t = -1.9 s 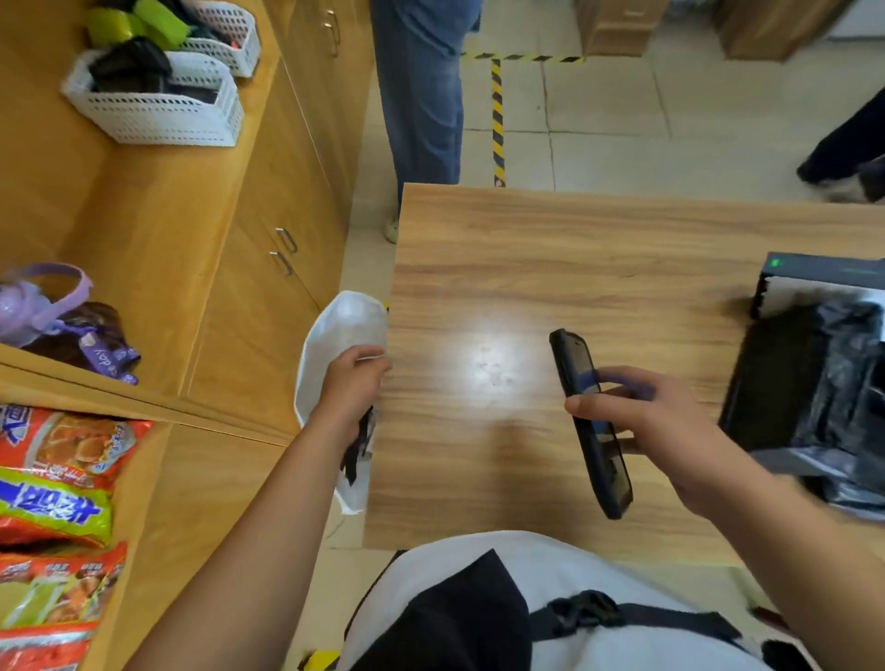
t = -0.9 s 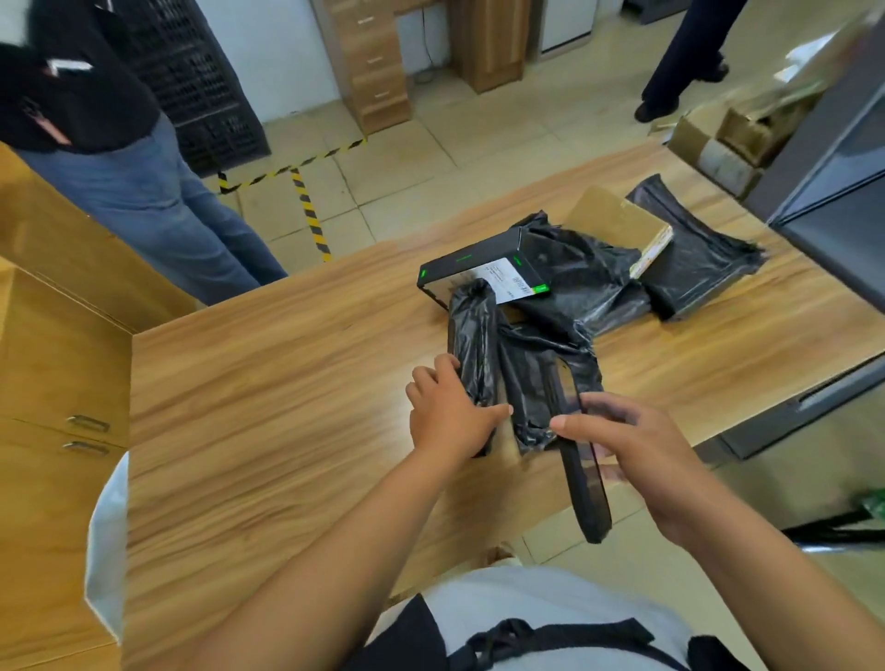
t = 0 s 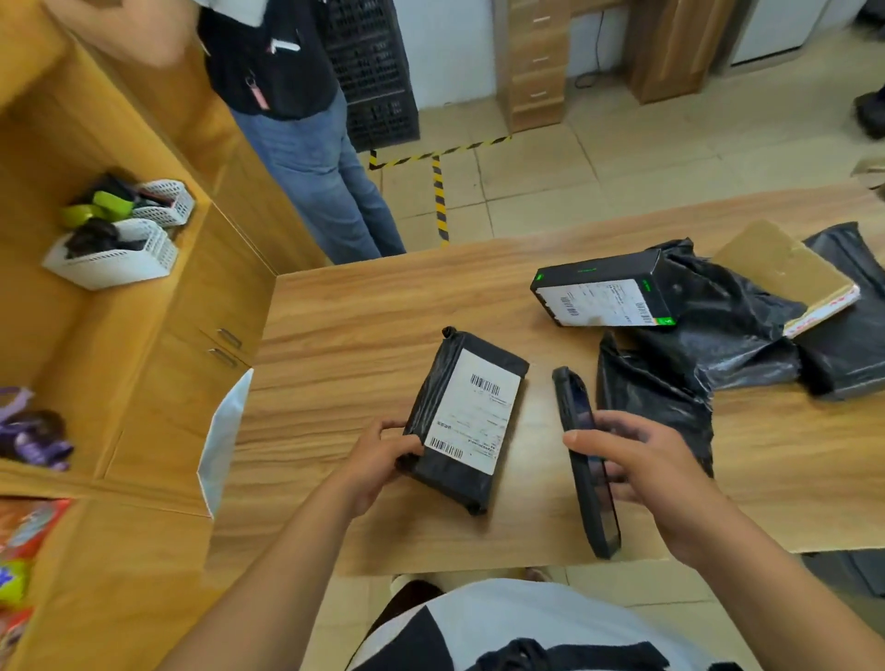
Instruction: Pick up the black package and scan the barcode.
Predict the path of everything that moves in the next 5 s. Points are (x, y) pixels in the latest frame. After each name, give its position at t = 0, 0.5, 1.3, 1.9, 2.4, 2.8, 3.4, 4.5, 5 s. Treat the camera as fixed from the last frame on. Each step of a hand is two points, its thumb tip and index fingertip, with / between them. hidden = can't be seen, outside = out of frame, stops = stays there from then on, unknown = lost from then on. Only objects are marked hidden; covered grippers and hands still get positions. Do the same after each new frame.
black handheld barcode scanner: (586, 462) (485, 455) (407, 432) (391, 452) (396, 456) (385, 478) (415, 477) (267, 420) (227, 431)
black plastic package with white label: (466, 419) (402, 447) (377, 425) (365, 418) (375, 421) (385, 429) (373, 438) (240, 441) (187, 435)
left hand: (420, 450)/(414, 428) (329, 463)/(327, 453) (373, 454)/(352, 391) (336, 405)/(331, 351) (347, 416)/(325, 375) (358, 415)/(356, 372) (352, 410)/(376, 369) (248, 482)/(223, 449) (189, 440)/(196, 445)
right hand: (562, 439)/(571, 416) (458, 441)/(475, 413) (369, 411)/(424, 394) (341, 453)/(404, 422) (357, 469)/(397, 436) (340, 483)/(389, 464) (354, 471)/(426, 454) (232, 414)/(266, 403) (201, 426)/(231, 411)

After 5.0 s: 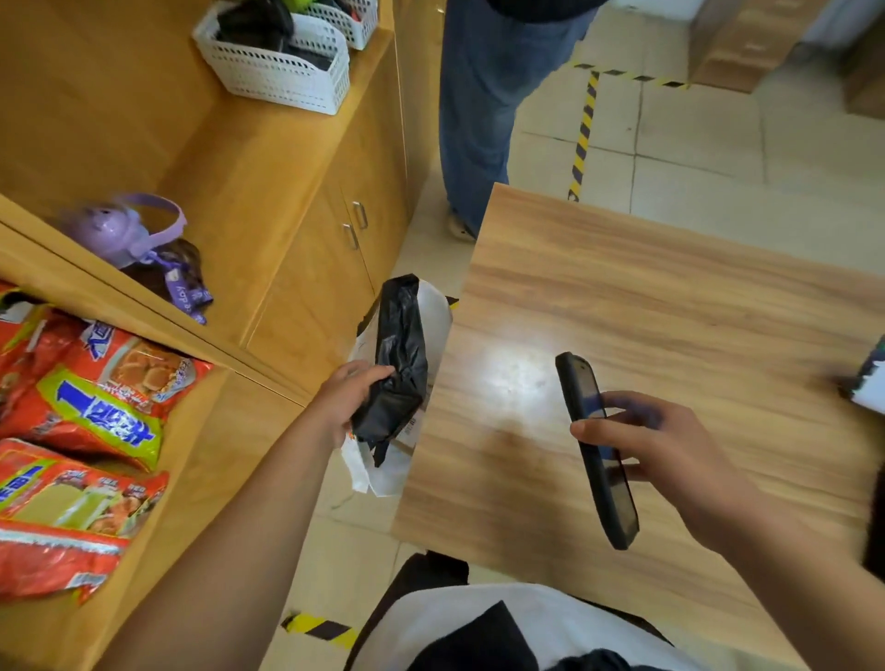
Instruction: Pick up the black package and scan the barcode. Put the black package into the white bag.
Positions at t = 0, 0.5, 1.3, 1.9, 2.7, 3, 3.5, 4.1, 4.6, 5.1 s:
black handheld barcode scanner: (597, 450) (581, 469) (723, 492) outside outside outside outside (830, 514) (781, 523) (773, 551)
black plastic package with white label: (396, 362) (377, 363) (405, 398) stops
black box with green marks and white label: (871, 378) (871, 378) (871, 378) (871, 378) outside (696, 430) (587, 432) (597, 399) stops
left hand: (394, 368)/(382, 368) (398, 370)/(355, 362) (526, 350)/(529, 335) outside outside (727, 424)/(708, 417) (588, 433)/(581, 438) (584, 384)/(573, 374) (576, 379)/(563, 366) (579, 393)/(570, 368)
right hand: (568, 431)/(574, 408) (558, 449)/(567, 413) (710, 467)/(708, 438) outside outside outside (883, 531)/(853, 499) (807, 485)/(801, 464) (732, 502)/(759, 471) (702, 536)/(745, 518)

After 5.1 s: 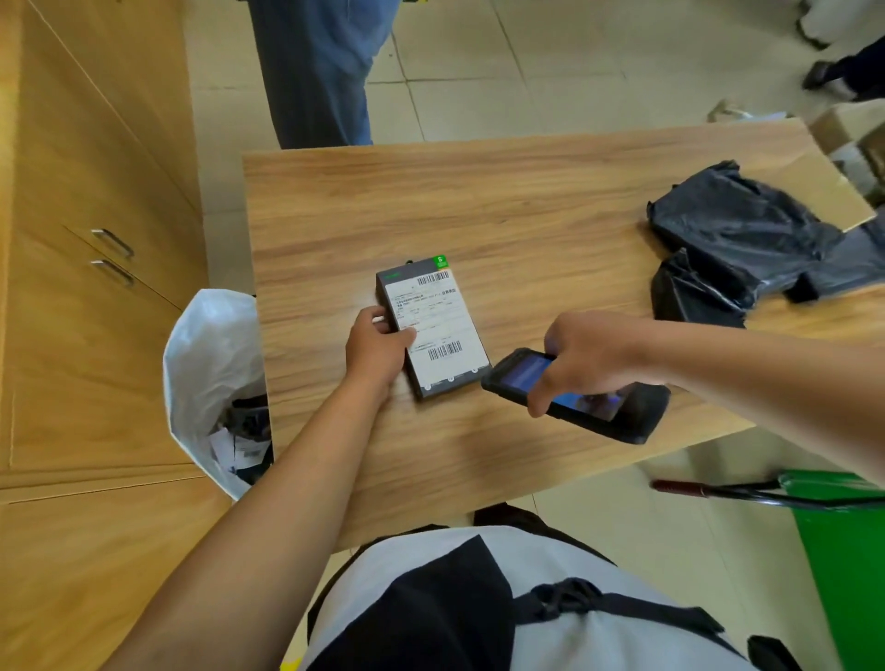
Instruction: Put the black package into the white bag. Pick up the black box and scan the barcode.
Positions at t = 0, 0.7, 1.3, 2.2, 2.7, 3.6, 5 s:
black handheld barcode scanner: (577, 396) (589, 396) (631, 401) (618, 373) (526, 386) (397, 437) (833, 423)
black box with green marks and white label: (433, 327) (433, 326) (431, 330) (425, 350) (283, 388) (215, 410) hidden
left hand: (410, 335)/(394, 315) (408, 335)/(395, 313) (399, 339)/(397, 304) (456, 402)/(384, 353) (335, 418)/(259, 401) (212, 408)/(194, 399) (709, 330)/(680, 335)
right hand: (524, 413)/(555, 379) (530, 413)/(565, 381) (596, 411)/(600, 380) (604, 361)/(590, 333) (500, 382)/(497, 353) (360, 429)/(395, 381) (835, 393)/(805, 386)

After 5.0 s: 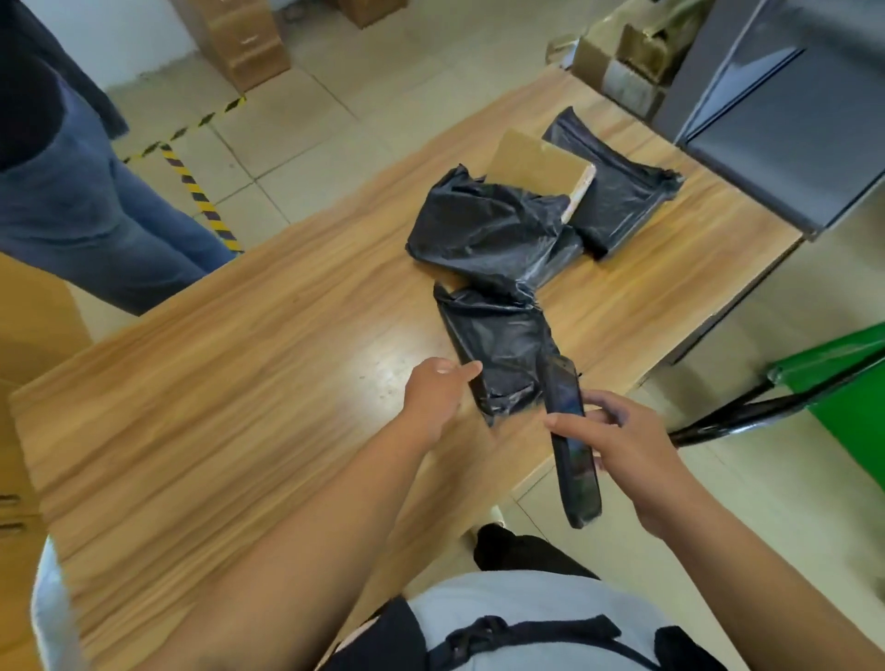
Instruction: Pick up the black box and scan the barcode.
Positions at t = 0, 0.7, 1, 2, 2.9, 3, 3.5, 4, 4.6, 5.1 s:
black handheld barcode scanner: (571, 441) (516, 409) (449, 417) (454, 428) (392, 489) (372, 505) (306, 594) (319, 621) (352, 603) (343, 568)
small black plastic package with white label: (498, 349) (391, 398) (243, 446) (314, 477) (258, 497) (259, 498) (261, 493) (263, 496) (255, 509) (247, 514)
left hand: (478, 358)/(463, 372) (350, 422)/(347, 423) (210, 461)/(207, 471) (361, 472)/(321, 422) (287, 531)/(235, 484) (277, 542)/(227, 484) (280, 553)/(236, 490) (276, 556)/(238, 485) (214, 547)/(251, 501) (291, 548)/(229, 504)
right hand: (540, 420)/(554, 397) (487, 398)/(495, 378) (417, 413)/(421, 386) (422, 420)/(431, 387) (346, 492)/(373, 434) (325, 512)/(351, 453) (252, 648)/(301, 564) (271, 657)/(311, 592) (297, 649)/(351, 568) (287, 584)/(335, 500)

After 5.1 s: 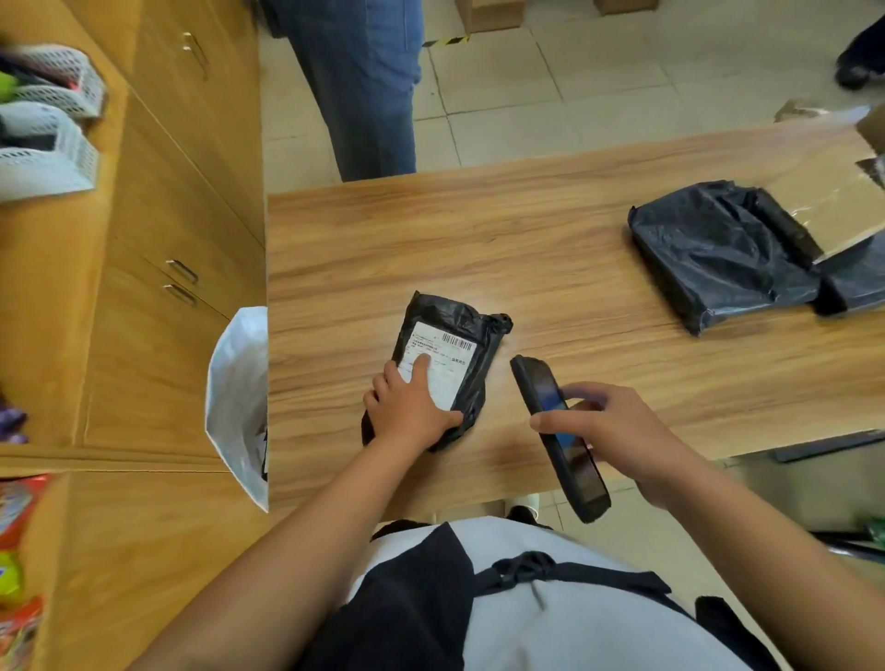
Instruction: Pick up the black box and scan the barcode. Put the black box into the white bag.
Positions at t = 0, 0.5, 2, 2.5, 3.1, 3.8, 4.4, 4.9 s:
black handheld barcode scanner: (560, 439) (478, 418) (452, 410) (682, 353) (856, 395) (817, 359) (685, 332) (647, 345)
small black plastic package with white label: (434, 369) (371, 409) (252, 404) stops
dark plastic package with white label: (715, 253) (715, 253) (715, 253) (715, 253) (715, 253) (623, 287) (512, 292) (492, 349)
left hand: (462, 413)/(423, 354) (403, 461)/(355, 398) (280, 379)/(285, 363) (517, 326)/(522, 312) (703, 291)/(683, 302) (605, 300)/(605, 304) (496, 354)/(496, 294) (522, 398)/(454, 354)
right hand: (530, 422)/(553, 388) (449, 410)/(455, 392) (426, 400)/(444, 373) (663, 334)/(661, 322) (853, 365)/(829, 362) (802, 336)/(793, 331) (672, 320)/(659, 308) (629, 332)/(621, 320)

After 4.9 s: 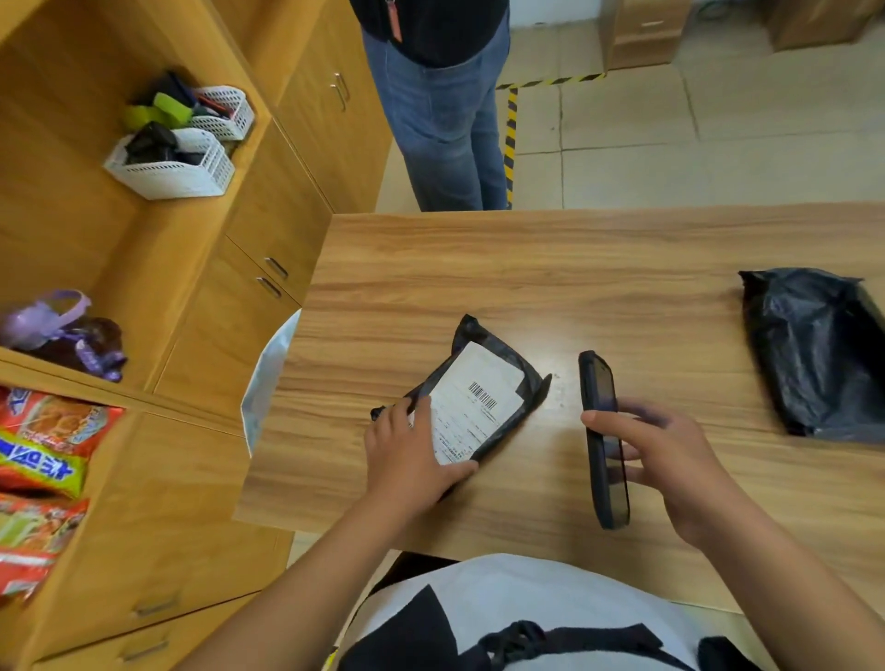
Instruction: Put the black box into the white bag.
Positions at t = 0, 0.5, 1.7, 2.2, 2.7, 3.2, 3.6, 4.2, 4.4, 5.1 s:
black handheld barcode scanner: (604, 440) (545, 434) (463, 514) (463, 518) (493, 520) (513, 475) (490, 437) (353, 431) (313, 420) (299, 450)
dark plastic package with white label: (466, 398) (461, 427) (461, 412) (462, 412) (455, 416) (437, 412) (426, 417) (258, 391) (251, 373) (272, 393)
left hand: (474, 458)/(423, 394) (395, 419)/(440, 368) (425, 441)/(430, 349) (421, 448)/(432, 351) (393, 421)/(448, 358) (440, 459)/(415, 387) (431, 468)/(405, 391) (265, 423)/(229, 384) (243, 401)/(222, 372) (256, 370)/(250, 368)
right hand: (580, 420)/(590, 404) (510, 408)/(549, 390) (404, 506)/(470, 484) (409, 511)/(468, 494) (440, 516)/(502, 497) (481, 454)/(518, 435) (461, 421)/(485, 403) (317, 420)/(358, 394) (281, 409)/(324, 385) (260, 433)/(336, 399)

